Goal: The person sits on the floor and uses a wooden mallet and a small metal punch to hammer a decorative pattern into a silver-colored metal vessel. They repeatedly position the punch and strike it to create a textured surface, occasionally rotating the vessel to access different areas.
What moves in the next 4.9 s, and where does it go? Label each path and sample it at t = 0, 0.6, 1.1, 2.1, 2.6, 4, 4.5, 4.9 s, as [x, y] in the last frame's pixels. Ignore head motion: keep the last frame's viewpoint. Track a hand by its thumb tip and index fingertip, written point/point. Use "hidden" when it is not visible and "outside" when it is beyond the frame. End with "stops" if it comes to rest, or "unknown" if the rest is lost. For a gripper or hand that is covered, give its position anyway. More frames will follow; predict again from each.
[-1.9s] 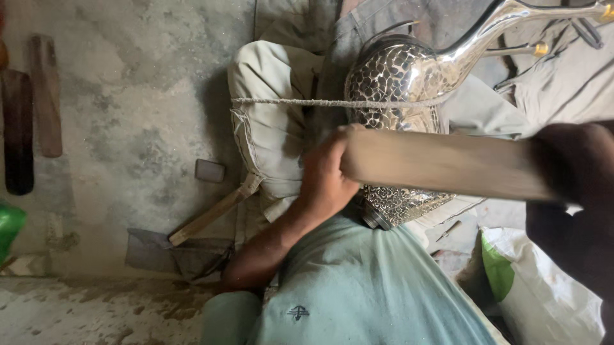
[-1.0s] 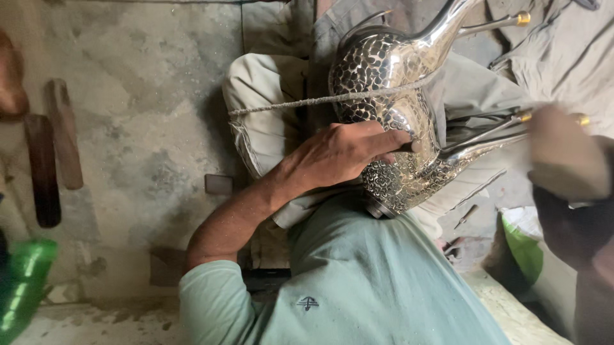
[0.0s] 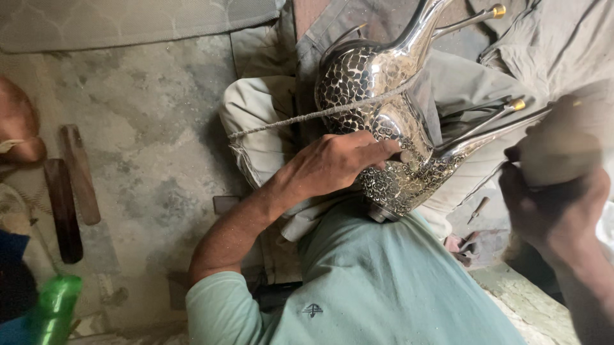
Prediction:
flat wooden mallet: [564, 149] [542, 180] [490, 183] [513, 178] [520, 165] [556, 130] [558, 128] [497, 149]
small metal punch: [397, 156] [402, 160] [403, 160] [413, 159] [392, 139] [407, 142] stops
left hand: [375, 157]/[407, 137] [377, 158]/[414, 143] [366, 149]/[410, 148] [380, 153]/[416, 139] [395, 154]/[398, 132] stops
right hand: [510, 166]/[518, 141] [517, 177]/[528, 166] [521, 189]/[533, 179] [525, 191]/[528, 183] [518, 184]/[532, 164] [534, 154]/[522, 124] [532, 163]/[527, 130] [539, 166]/[534, 126]

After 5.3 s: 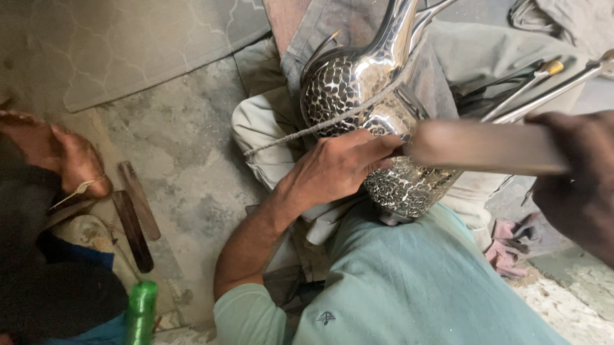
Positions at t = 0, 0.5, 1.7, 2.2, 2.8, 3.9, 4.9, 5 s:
flat wooden mallet: [508, 149] [505, 128] [345, 112] [370, 119] [377, 120] [384, 131] [531, 87] [534, 83]
small metal punch: [399, 150] [396, 149] hidden hidden hidden hidden [287, 131] [291, 121]
left hand: [389, 163]/[403, 135] [388, 165]/[394, 142] [363, 159]/[357, 154] [369, 159]/[364, 154] [370, 165]/[364, 154] [367, 170]/[355, 155] [306, 141]/[287, 123] [308, 132]/[293, 115]
right hand: [542, 169]/[535, 130] [562, 147]/[547, 117] [416, 106]/[349, 68] [433, 104]/[368, 65] [447, 109]/[384, 70] [451, 130]/[388, 79] [499, 114]/[520, 94] [499, 111]/[516, 92]

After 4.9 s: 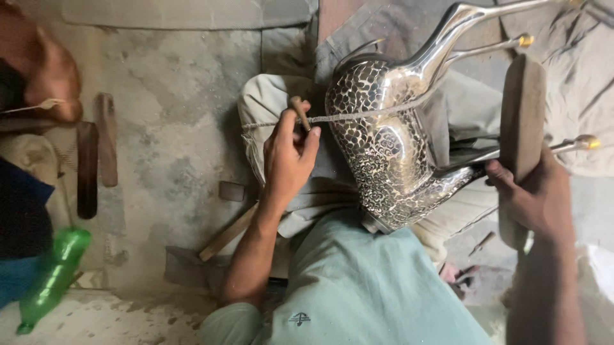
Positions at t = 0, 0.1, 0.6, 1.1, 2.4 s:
flat wooden mallet: [522, 149] [525, 145] [495, 176] [546, 157] [472, 67]
small metal punch: [301, 114] [309, 106] [290, 80] [330, 127] [350, 132]
left hand: [316, 131]/[304, 107] [321, 123]/[313, 101] [310, 93]/[297, 78] [351, 135]/[338, 115] [379, 130]/[362, 124]
right hand: [490, 163]/[510, 152] [491, 160]/[508, 149] [464, 190]/[479, 182] [506, 183]/[537, 176] [512, 71]/[488, 31]

